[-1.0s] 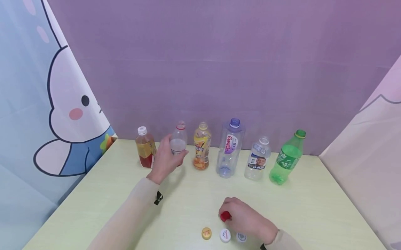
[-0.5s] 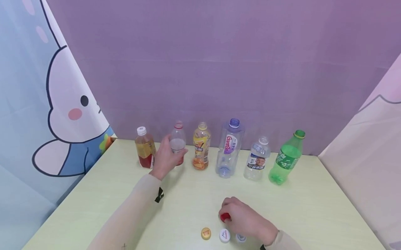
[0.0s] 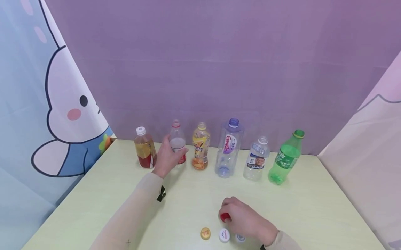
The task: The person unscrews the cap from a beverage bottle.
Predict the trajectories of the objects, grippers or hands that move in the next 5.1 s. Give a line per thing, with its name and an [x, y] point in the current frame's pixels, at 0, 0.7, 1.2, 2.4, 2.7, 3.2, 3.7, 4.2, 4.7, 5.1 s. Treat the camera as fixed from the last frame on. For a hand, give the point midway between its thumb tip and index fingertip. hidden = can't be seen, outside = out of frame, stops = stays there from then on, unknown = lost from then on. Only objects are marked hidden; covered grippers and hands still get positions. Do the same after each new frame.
amber tea bottle: [145, 149] [145, 149] [145, 149] [146, 150] [147, 151] [165, 157] [187, 164] [202, 173] [210, 175] [213, 174]
white tea bottle cap: [141, 131] [141, 131] [141, 131] [142, 132] [145, 132] [171, 140] [197, 150] [218, 163] [230, 168] [233, 170]
left hand: [177, 142] [176, 145] [157, 142] [144, 146] [145, 148] [167, 154] [189, 164] [203, 173] [211, 175] [213, 175]
right hand: [222, 223] [220, 219] [220, 210] [206, 182] [204, 176] [203, 169] [206, 165] [213, 163] [223, 164] [229, 167]

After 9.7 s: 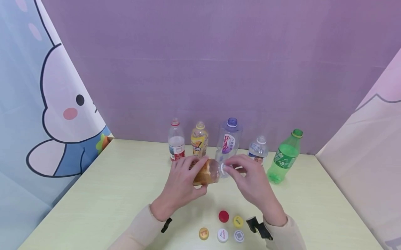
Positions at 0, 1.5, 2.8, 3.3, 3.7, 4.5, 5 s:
amber tea bottle: [205, 172] [203, 171] [203, 171] [198, 166] [193, 161] [176, 155] [168, 149]
white tea bottle cap: [225, 168] [225, 167] [225, 167] [228, 164] [226, 167] [216, 189] [209, 202]
left hand: [206, 173] [204, 172] [205, 172] [199, 166] [194, 161] [177, 155] [169, 149]
right hand: [223, 167] [223, 167] [222, 168] [225, 166] [223, 168] [213, 191] [206, 205]

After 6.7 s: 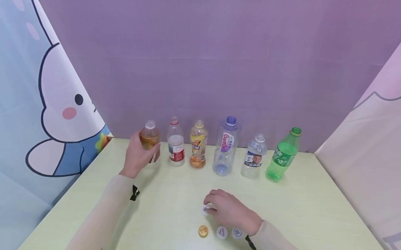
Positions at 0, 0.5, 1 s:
right hand: [205, 210] [209, 209] [218, 203]

